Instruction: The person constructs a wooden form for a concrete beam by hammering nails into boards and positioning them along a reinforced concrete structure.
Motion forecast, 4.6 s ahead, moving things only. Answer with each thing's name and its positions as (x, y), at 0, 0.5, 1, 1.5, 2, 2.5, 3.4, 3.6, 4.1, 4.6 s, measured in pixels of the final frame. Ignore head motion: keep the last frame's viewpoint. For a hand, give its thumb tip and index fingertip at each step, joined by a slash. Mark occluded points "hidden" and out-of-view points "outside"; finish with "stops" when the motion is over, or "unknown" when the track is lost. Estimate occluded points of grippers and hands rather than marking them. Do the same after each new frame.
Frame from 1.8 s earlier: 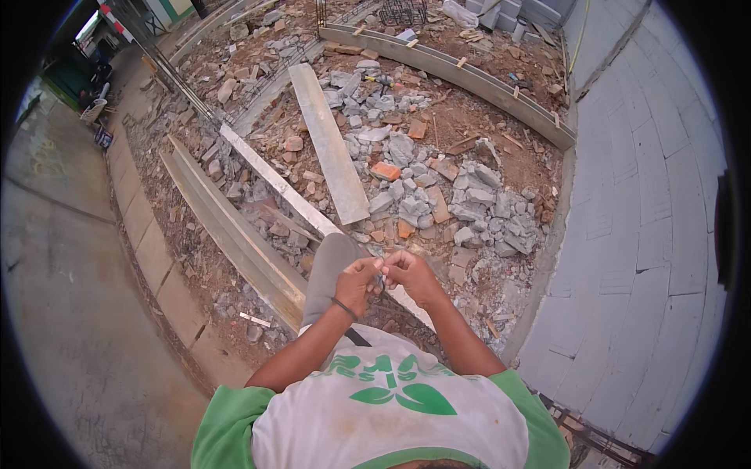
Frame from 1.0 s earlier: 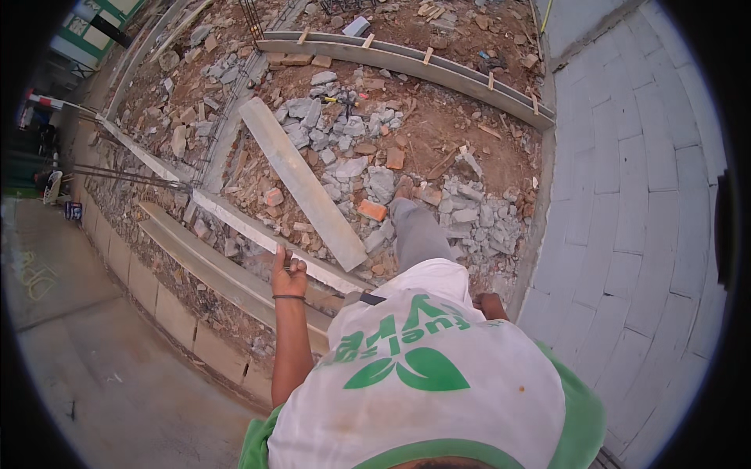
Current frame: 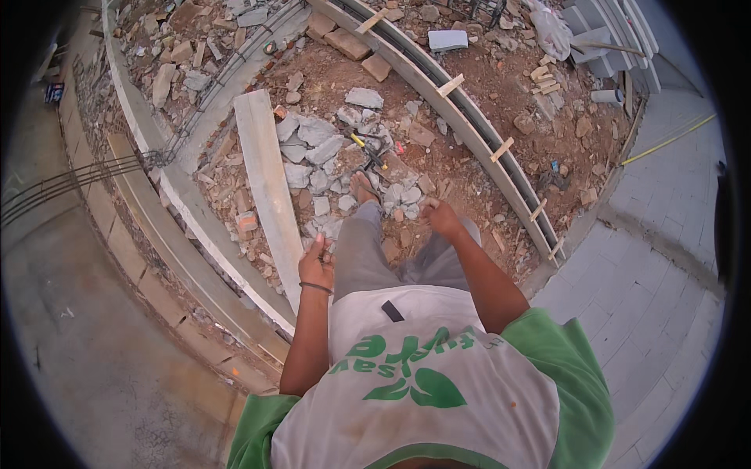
claw hammer with yellow and black handle: (365, 147) (365, 147) (366, 130) (369, 100) (430, 14) (386, 10) (368, 3) (367, 4) (381, 9) (384, 15)
small bunch of nails: hidden (374, 197) (381, 177) (290, 99) (341, 19) (368, 7) (369, 10) (370, 10) (373, 14) (376, 17)
left hand: (318, 238)/(322, 237) (369, 196)/(374, 199) (375, 173)/(376, 176) (287, 92)/(286, 97) (349, 20)/(345, 21) (375, 7)/(373, 6) (376, 10)/(375, 9) (375, 11)/(373, 9) (363, 4)/(362, 6) (382, 16)/(381, 14)
right hand: (422, 210)/(419, 211) (369, 169)/(379, 166) (365, 178)/(367, 176) (353, 145)/(351, 147) (406, 74)/(408, 72) (394, 48)/(396, 46) (382, 39)/(385, 37) (381, 38)/(384, 37) (370, 23)/(378, 24) (378, 30)/(385, 31)

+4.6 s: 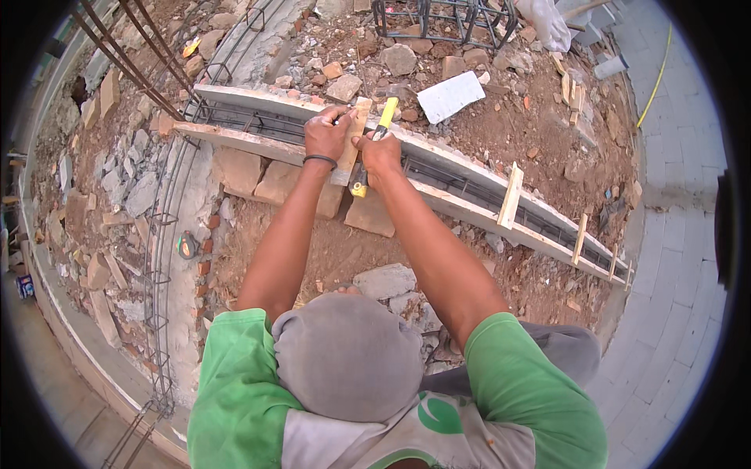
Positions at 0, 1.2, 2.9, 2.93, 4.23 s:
claw hammer with yellow and black handle: (380, 129) (392, 135) (396, 132) (391, 129) (412, 141)
left hand: (352, 110)/(346, 106) (354, 119)/(352, 112) (351, 162)/(345, 178) (350, 162)/(344, 178) (345, 164)/(343, 181)
right hand: (355, 140)/(369, 136) (389, 156)/(401, 149) (396, 156)/(410, 153) (395, 153)/(409, 149) (396, 160)/(410, 158)

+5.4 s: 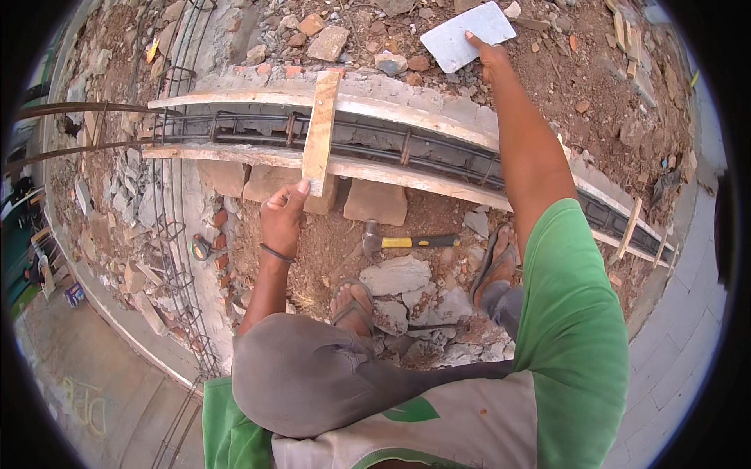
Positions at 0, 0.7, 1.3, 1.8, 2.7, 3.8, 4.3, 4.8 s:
claw hammer with yellow and black handle: (406, 242) (406, 242) (406, 242) (406, 242) (406, 242) (427, 240) (416, 241) (269, 95)
white concrete block: (467, 36) (483, 136) (448, 158) stops
long formwork board: (381, 174) (381, 174) (381, 174) (378, 162) (359, 164) (390, 156) (384, 154) (323, 149)
left hand: (302, 181)/(305, 195) (320, 170)/(325, 181) (300, 166)/(304, 173) (295, 151)/(296, 155) (299, 150)/(307, 156) (307, 142)/(309, 148) (318, 146)/(320, 152) (284, 148)/(290, 152)
right hand: (464, 33)/(477, 40) (483, 182)/(519, 126) (439, 220)/(444, 206) (390, 177)/(392, 163) (377, 182)/(370, 139) (464, 252)/(470, 231) (438, 260)/(442, 258) (309, 114)/(322, 100)

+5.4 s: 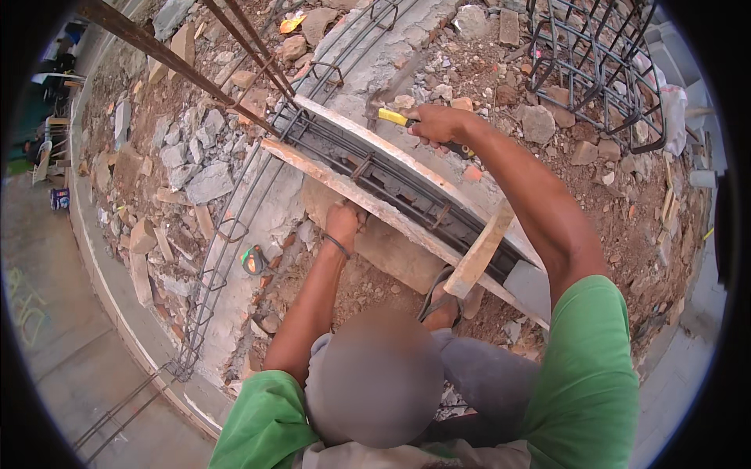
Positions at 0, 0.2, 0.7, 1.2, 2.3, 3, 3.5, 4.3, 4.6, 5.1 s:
claw hammer with yellow and black handle: (408, 122) (413, 124) (406, 124) (413, 129) (423, 136) (441, 144) (441, 144) (444, 146) (429, 135) (583, 233)
long formwork board: (405, 226) (407, 225) (401, 227) (422, 236) (420, 232) (442, 247) stops
left hand: (356, 204)/(363, 203) (361, 202)/(367, 204) (366, 207)/(368, 211) (355, 204)/(357, 211) (357, 203)/(357, 208) (395, 154)/(385, 154) (423, 179)/(418, 160) (465, 177)/(429, 184) (364, 151)/(351, 157) (467, 182)/(449, 178)
right hand: (413, 130)/(407, 119) (417, 134)/(408, 120) (412, 133)/(402, 119) (411, 137)/(401, 120) (423, 146)/(421, 127) (491, 244)/(498, 243) (489, 230)/(479, 232) (455, 170)/(447, 156) (441, 152)/(442, 146) (599, 269)/(603, 242)

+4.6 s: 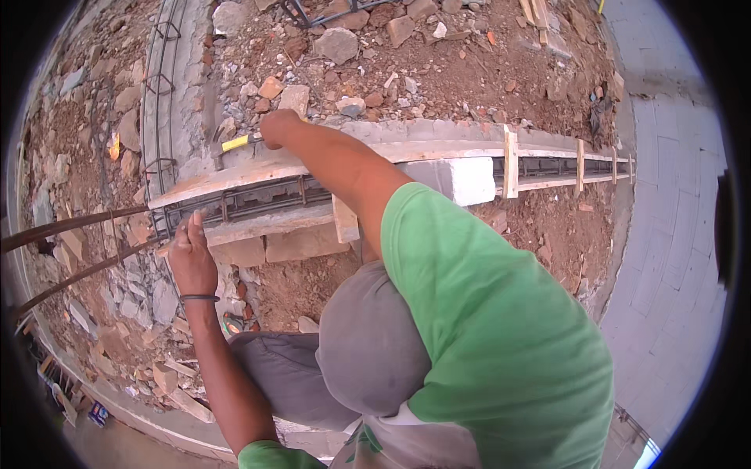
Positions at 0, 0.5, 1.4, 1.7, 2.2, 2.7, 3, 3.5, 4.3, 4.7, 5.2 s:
claw hammer with yellow and black handle: (249, 140) (368, 121) (368, 180) (367, 162) (360, 168) (322, 165) (296, 169) (303, 164) (263, 166) (278, 109) (237, 51)
short wooden strip: (345, 217) (345, 217) (334, 207) (339, 194) (342, 189) (345, 187) (345, 186) (348, 186) (345, 189) (340, 185) (249, 192)
left hand: (192, 215)/(197, 219) (273, 164)/(265, 169) (357, 194)/(321, 195) (362, 206)/(337, 194) (358, 197)/(339, 197) (358, 188)/(345, 195) (362, 193)/(350, 195) (361, 198)/(352, 197) (359, 182)/(338, 185) (359, 196)/(338, 192) (275, 207)/(246, 203)
right hand: (271, 140)/(270, 133) (428, 132)/(419, 104) (397, 194)/(400, 210) (418, 186)/(395, 168) (401, 191)/(401, 175) (306, 179)/(323, 181) (258, 205)/(280, 192) (246, 195)/(272, 187) (175, 214)/(188, 195) (171, 123)/(187, 124) (227, 29)/(245, 22)

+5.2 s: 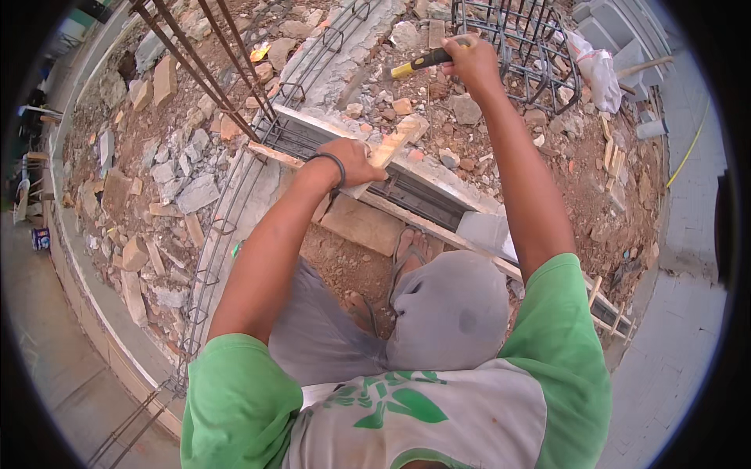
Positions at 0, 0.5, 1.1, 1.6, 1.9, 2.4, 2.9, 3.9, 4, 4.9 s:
claw hammer with yellow and black handle: (419, 63) (403, 129) (418, 142) stops
short wooden strip: (386, 150) (267, 145) (286, 170) (285, 176) (281, 175) (272, 186) (275, 174) (334, 83) (317, 77) (370, 118)
long formwork board: (428, 177) (428, 177) (384, 158) (380, 161) (383, 162) (383, 180) (391, 169) (457, 229) (447, 214) (402, 173)
left hand: (386, 177)/(358, 163) (286, 170)/(273, 172) (298, 170)/(302, 183) (300, 172)/(299, 180) (295, 171)/(298, 184) (289, 185)/(285, 207) (292, 179)/(283, 204) (329, 95)/(318, 103) (329, 91)/(318, 99) (379, 126)/(364, 139)
right hand: (439, 46)/(446, 50) (400, 115)/(404, 117) (356, 147)/(358, 151) (347, 140)/(353, 152) (347, 139)/(352, 152) (347, 150)/(352, 157) (353, 144)/(357, 151) (343, 148)/(338, 149) (338, 148)/(334, 149) (365, 107)/(359, 114)

